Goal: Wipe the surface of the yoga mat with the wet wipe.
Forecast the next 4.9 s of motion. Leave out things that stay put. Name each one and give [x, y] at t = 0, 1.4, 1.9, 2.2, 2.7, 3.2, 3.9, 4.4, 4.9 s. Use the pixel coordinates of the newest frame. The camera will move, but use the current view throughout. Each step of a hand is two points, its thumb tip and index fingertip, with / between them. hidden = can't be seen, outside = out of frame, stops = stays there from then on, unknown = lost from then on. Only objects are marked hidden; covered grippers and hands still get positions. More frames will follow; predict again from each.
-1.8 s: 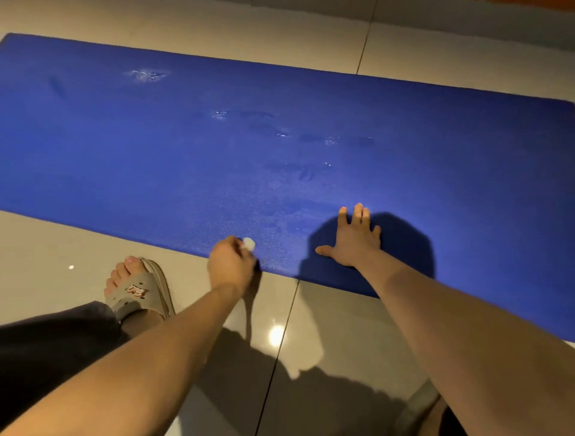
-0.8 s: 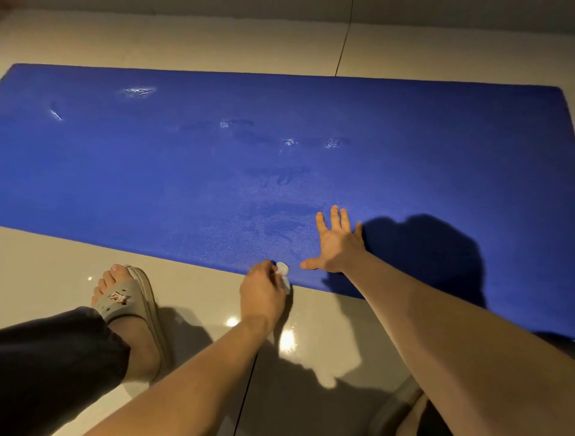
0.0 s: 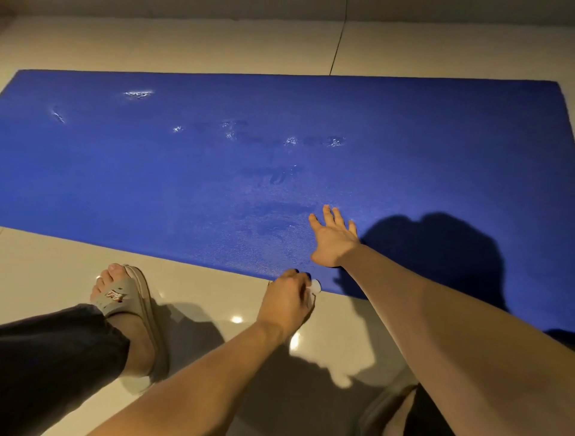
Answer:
white crumpled wet wipe: [314, 288] [308, 268] [303, 249] [293, 245] [307, 244] [288, 234] [310, 244] [267, 216] [321, 220]
left hand: [304, 286]/[306, 287] [298, 267]/[299, 262] [295, 252]/[296, 252] [285, 248]/[286, 245] [295, 247]/[301, 247] [281, 249]/[289, 245] [303, 247]/[301, 251] [262, 216]/[262, 220] [310, 230]/[318, 223]
right hand: [319, 252]/[314, 212] [333, 251]/[341, 207] [332, 251]/[340, 207] [332, 252]/[339, 207] [333, 251]/[339, 207] [332, 253]/[338, 207] [340, 260]/[337, 208] [352, 228]/[357, 182] [354, 229]/[359, 176]

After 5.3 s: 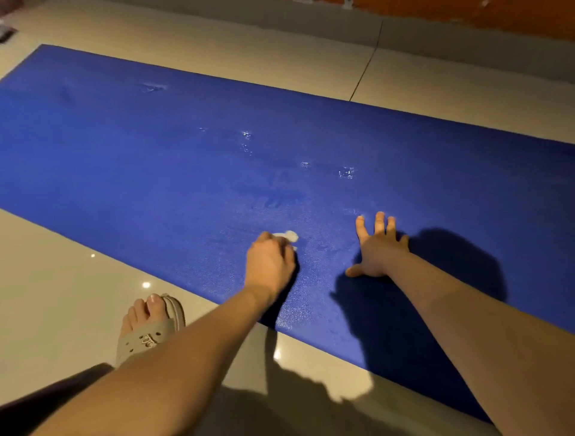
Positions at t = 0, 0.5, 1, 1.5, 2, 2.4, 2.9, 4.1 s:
white crumpled wet wipe: [289, 237] [243, 221] [250, 209] [314, 228] [278, 198] [244, 179] [316, 205] [285, 163]
left hand: [289, 247]/[290, 249] [238, 231]/[238, 230] [245, 213]/[245, 215] [301, 234]/[306, 230] [271, 207]/[274, 209] [237, 188]/[239, 191] [304, 213]/[304, 211] [278, 174]/[287, 170]
right hand: [346, 273]/[361, 216] [342, 243]/[359, 210] [330, 245]/[333, 185] stops

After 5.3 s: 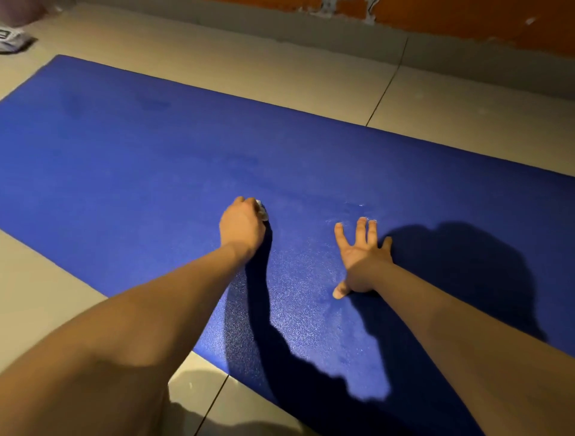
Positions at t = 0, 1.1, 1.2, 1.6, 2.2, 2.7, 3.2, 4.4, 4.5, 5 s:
white crumpled wet wipe: [261, 209] [395, 271] [343, 248] [378, 237] [325, 254] [335, 273] [416, 326] [304, 339] [342, 357] [355, 368]
left hand: [253, 213]/[257, 216] [376, 274]/[389, 275] [329, 254]/[340, 251] [367, 251]/[381, 256] [315, 274]/[325, 276] [323, 276]/[322, 273] [406, 330]/[415, 332] [300, 340]/[299, 351] [334, 367]/[339, 370] [273, 368]/[246, 313]
right hand: [333, 294]/[341, 221] [439, 253]/[416, 219] [440, 254]/[416, 219] [437, 257]/[415, 219] [436, 257]/[415, 221] [425, 342]/[442, 271] [425, 364]/[430, 283] [394, 397]/[388, 347] [388, 399]/[382, 350] [375, 382]/[352, 380]

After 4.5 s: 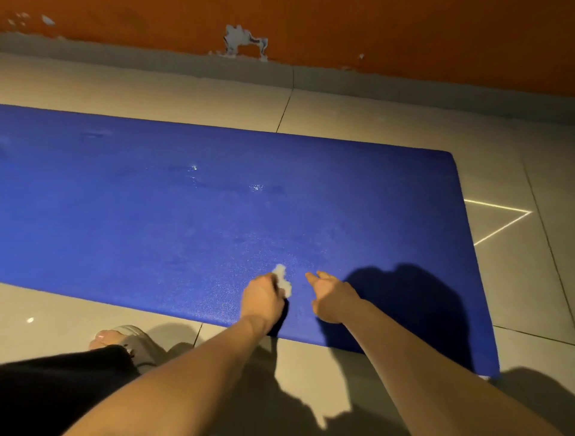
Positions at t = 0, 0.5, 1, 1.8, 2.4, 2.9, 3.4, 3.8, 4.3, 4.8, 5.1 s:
white crumpled wet wipe: [282, 280] [293, 288] [275, 304] [310, 316] [261, 323] [263, 328] [316, 335] [314, 339] [337, 342] [329, 340] [360, 347]
left hand: [277, 288]/[282, 290] [236, 307]/[208, 277] [239, 321]/[206, 273] [225, 324]/[207, 274] [225, 321]/[207, 270] [248, 324]/[246, 300] [279, 355]/[267, 333] [302, 325]/[283, 337] [298, 313]/[276, 321] [317, 338]/[284, 337] [325, 334]/[285, 335]
right hand: [316, 298]/[309, 273] [307, 292]/[293, 297] [290, 321]/[283, 315] [318, 319]/[318, 320] [275, 327]/[271, 325] [277, 330]/[275, 324] [331, 339]/[328, 338] [327, 341]/[324, 342] [352, 341]/[345, 334] [339, 338]/[336, 339] [372, 342]/[365, 343]

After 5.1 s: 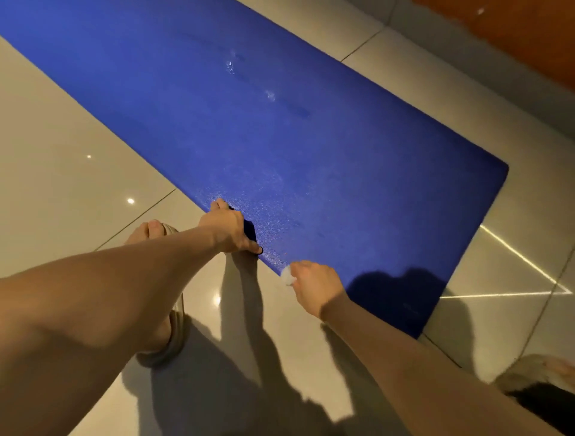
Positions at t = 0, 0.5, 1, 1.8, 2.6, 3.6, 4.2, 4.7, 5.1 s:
white crumpled wet wipe: [287, 276] [276, 263] [323, 277] [306, 251] [292, 218] [331, 228] [304, 194] [334, 211] [373, 228]
left hand: [264, 249]/[233, 233] [271, 246]/[237, 222] [273, 244]/[242, 221] [272, 245]/[239, 221] [270, 244]/[239, 220] [272, 245]/[241, 220] [272, 246]/[240, 224] [265, 245]/[246, 227] [319, 229]/[285, 220]
right hand: [300, 278]/[294, 277] [281, 260]/[282, 259] [332, 276]/[329, 280] [313, 250]/[315, 249] [303, 215]/[298, 217] [336, 227]/[339, 227] [318, 189]/[315, 192] [343, 208]/[342, 209] [379, 226]/[383, 227]

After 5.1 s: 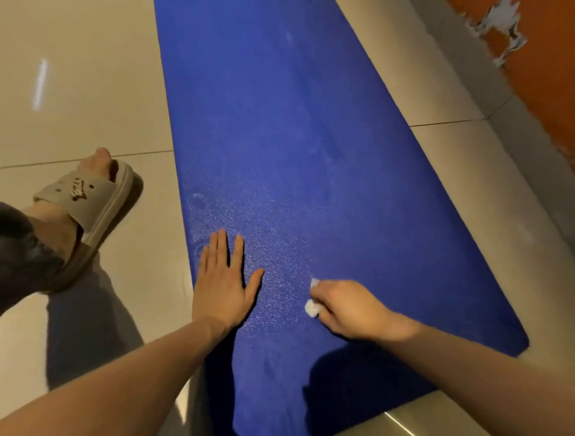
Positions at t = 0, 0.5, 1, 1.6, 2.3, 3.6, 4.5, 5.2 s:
white crumpled wet wipe: [313, 303] [301, 225] [310, 215] [329, 237] [369, 324] [334, 282] [255, 385] [292, 359]
left hand: [259, 266]/[236, 236] [256, 266]/[234, 236] [256, 266]/[233, 236] [256, 266]/[233, 236] [258, 268]/[234, 238] [221, 396]/[226, 302] [205, 415]/[220, 340] [239, 422]/[232, 353]
right hand: [320, 305]/[323, 309] [311, 228]/[312, 233] [320, 218]/[317, 215] [335, 239]/[337, 241] [374, 323]/[385, 333] [343, 286]/[340, 283] [267, 386]/[264, 376] [293, 364]/[301, 368]

